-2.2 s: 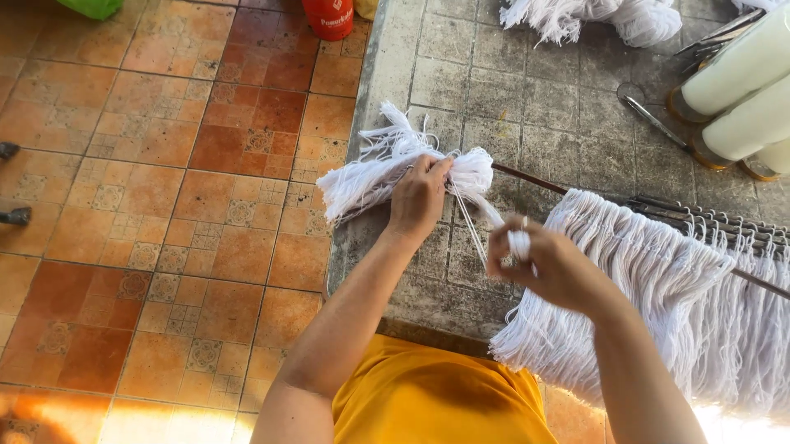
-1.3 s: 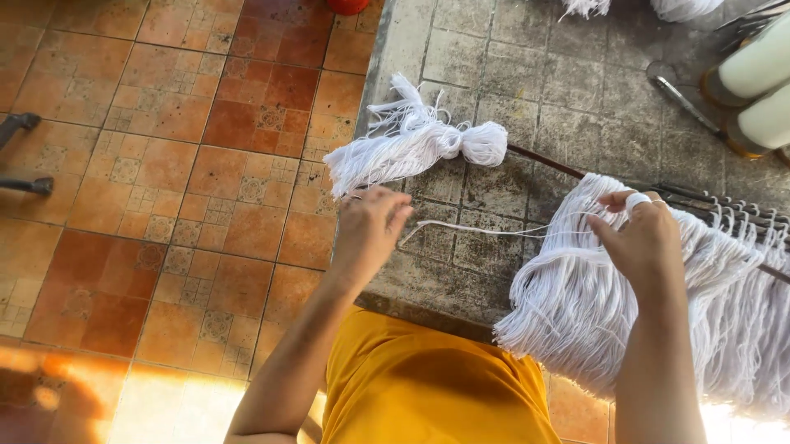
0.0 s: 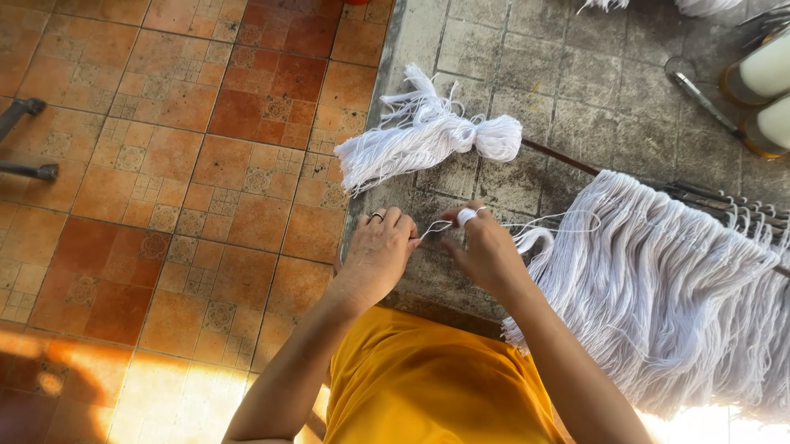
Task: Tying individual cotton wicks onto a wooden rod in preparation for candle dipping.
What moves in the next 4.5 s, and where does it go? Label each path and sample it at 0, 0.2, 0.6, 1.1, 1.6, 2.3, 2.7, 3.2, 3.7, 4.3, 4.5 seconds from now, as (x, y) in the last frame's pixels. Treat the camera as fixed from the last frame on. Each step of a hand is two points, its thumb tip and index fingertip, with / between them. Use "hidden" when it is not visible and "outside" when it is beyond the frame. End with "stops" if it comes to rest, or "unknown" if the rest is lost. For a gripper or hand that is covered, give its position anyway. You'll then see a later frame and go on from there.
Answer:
small looped bunch of white wicks: (469, 217) (493, 226) (708, 220) (554, 205) (598, 228) (595, 224) (591, 230) (584, 227) (585, 230) (530, 271) (597, 239)
thin white cotton wick strand: (438, 227) (463, 222) (548, 197) (499, 211) (479, 228) (551, 220) (541, 224) (548, 221) (557, 214) (549, 232) (540, 226)
left hand: (419, 241)/(406, 242) (457, 217)/(451, 223) (449, 210)/(457, 216) (486, 217)/(486, 217) (511, 230)/(508, 221) (547, 223)/(538, 222) (532, 216)/(534, 212) (546, 225)/(548, 209) (557, 221)/(559, 224) (537, 226)/(534, 232) (514, 214)/(514, 226)
right hand: (439, 241)/(441, 232) (449, 235)/(450, 228) (649, 189)/(663, 200) (505, 210)/(502, 206) (529, 237)/(532, 230) (548, 216)/(546, 215) (557, 228)/(551, 232) (551, 223)/(545, 232) (559, 221)/(552, 235) (574, 224)/(543, 237) (568, 230)/(551, 239)

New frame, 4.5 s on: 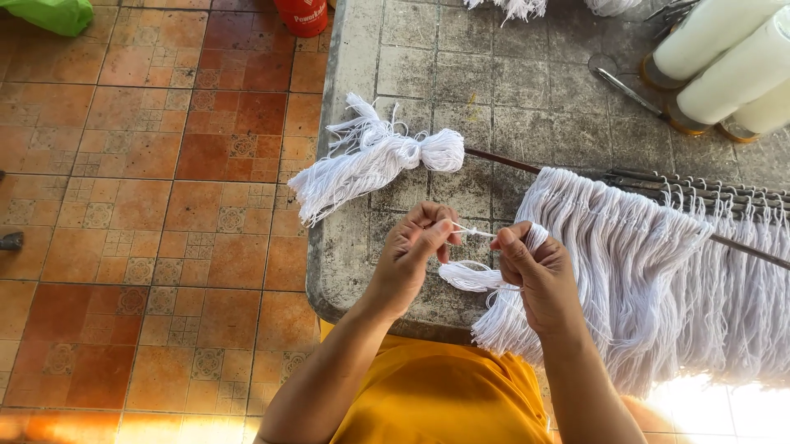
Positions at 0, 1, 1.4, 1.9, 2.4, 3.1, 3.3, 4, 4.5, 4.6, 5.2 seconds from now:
wooden rod hung with white wicks: (617, 201) (617, 201) (617, 201) (617, 201) (617, 201) (617, 201) (617, 201) (617, 201) (632, 212) (628, 216) (613, 209)
small looped bunch of white wicks: (533, 238) (509, 227) (495, 238) (499, 229) (524, 248) (603, 242) (562, 231) (540, 217) (461, 215) (445, 216) (445, 218)
thin white cotton wick strand: (476, 233) (460, 265) hidden hidden hidden hidden hidden hidden hidden hidden hidden
left hand: (446, 226)/(450, 237) (467, 234)/(466, 238) (463, 214)/(469, 212) (475, 243)/(465, 229) (488, 217)/(465, 251) (613, 261)/(614, 225) (578, 239)/(570, 225) (533, 221)/(520, 222) (459, 165)/(451, 168) (445, 154)/(439, 161) (443, 150)/(438, 156)
right hand: (505, 233)/(493, 243) (465, 249)/(464, 237) (475, 255)/(472, 263) (573, 202)/(496, 177) (577, 284)/(573, 276) (602, 258)/(591, 246) (559, 248)/(548, 231) (734, 222)/(749, 221) (712, 256)/(717, 257) (713, 256)/(723, 257) (698, 242)/(717, 245)

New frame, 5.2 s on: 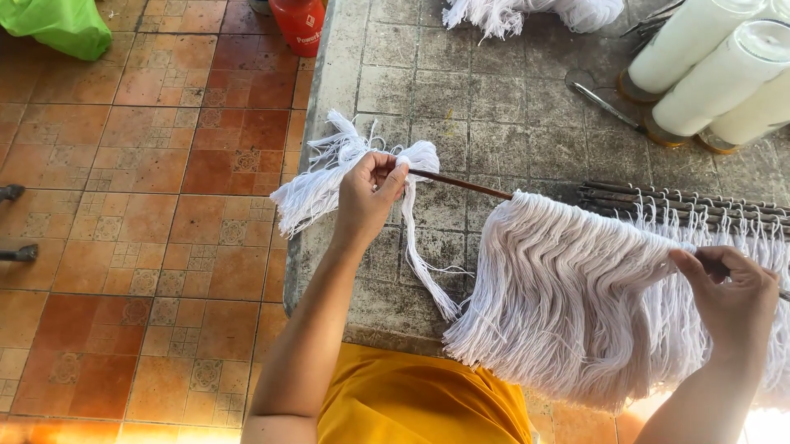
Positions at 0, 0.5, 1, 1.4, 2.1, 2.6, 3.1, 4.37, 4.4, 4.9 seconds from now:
knotted skein of white cotton wicks: (343, 174) (343, 174) (343, 174) (343, 174) (355, 177) (359, 203) (358, 219) (354, 216) stops
wooden rod hung with white wicks: (590, 223) (569, 218) (565, 210) (585, 204) (589, 212) stops
small looped bunch of white wicks: (410, 232) (452, 225) (472, 218) (496, 246) hidden hidden hidden hidden hidden hidden
left hand: (405, 166)/(403, 172) (474, 203)/(468, 204) (488, 219)/(498, 222) (470, 300)/(498, 257) (393, 219)/(399, 194) (396, 220)/(397, 208) (410, 245)/(419, 242) (399, 239)/(410, 236) stops
right hand: (671, 256)/(691, 259) (656, 250)/(676, 252) (657, 240)/(676, 244) (656, 230)/(677, 251) (463, 218)/(463, 190) (450, 222)/(456, 192) (447, 235)/(446, 223) (440, 228)/(444, 216) (440, 228)/(444, 216) (430, 260)/(426, 256)

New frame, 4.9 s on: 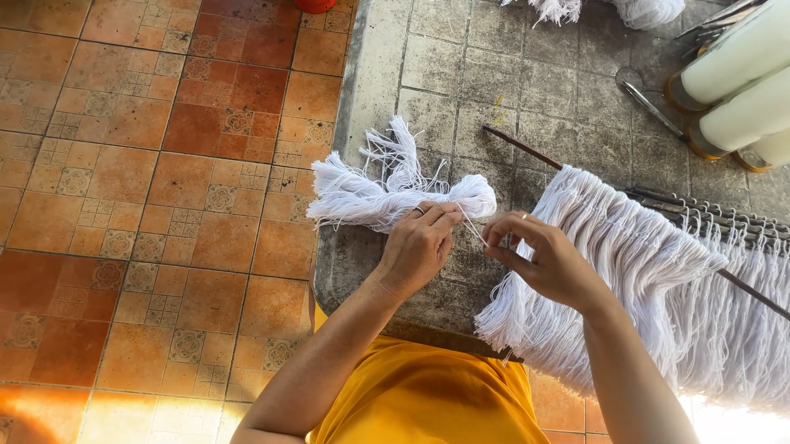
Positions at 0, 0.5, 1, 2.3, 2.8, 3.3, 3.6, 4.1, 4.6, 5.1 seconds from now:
thin white cotton wick strand: (473, 229) (484, 374) (493, 237) (438, 248) (428, 247) (435, 254) (455, 257) (464, 259) (507, 228) (474, 258)
left hand: (446, 229)/(462, 222) (437, 214)/(454, 192) (438, 255)/(454, 236) (429, 255)/(419, 250) (403, 251)/(393, 238) (430, 246)/(424, 248) (461, 272)/(447, 258) (463, 261)/(456, 261) (426, 249)/(438, 252) (464, 260)/(469, 257)
right hand: (489, 256)/(485, 251) (530, 418)/(521, 417) (594, 211)/(595, 204) (447, 255)/(452, 250) (447, 254)/(451, 251) (436, 261)/(436, 258) (457, 260)/(459, 258) (455, 268)/(457, 270) (578, 207)/(591, 210) (480, 261)/(480, 255)

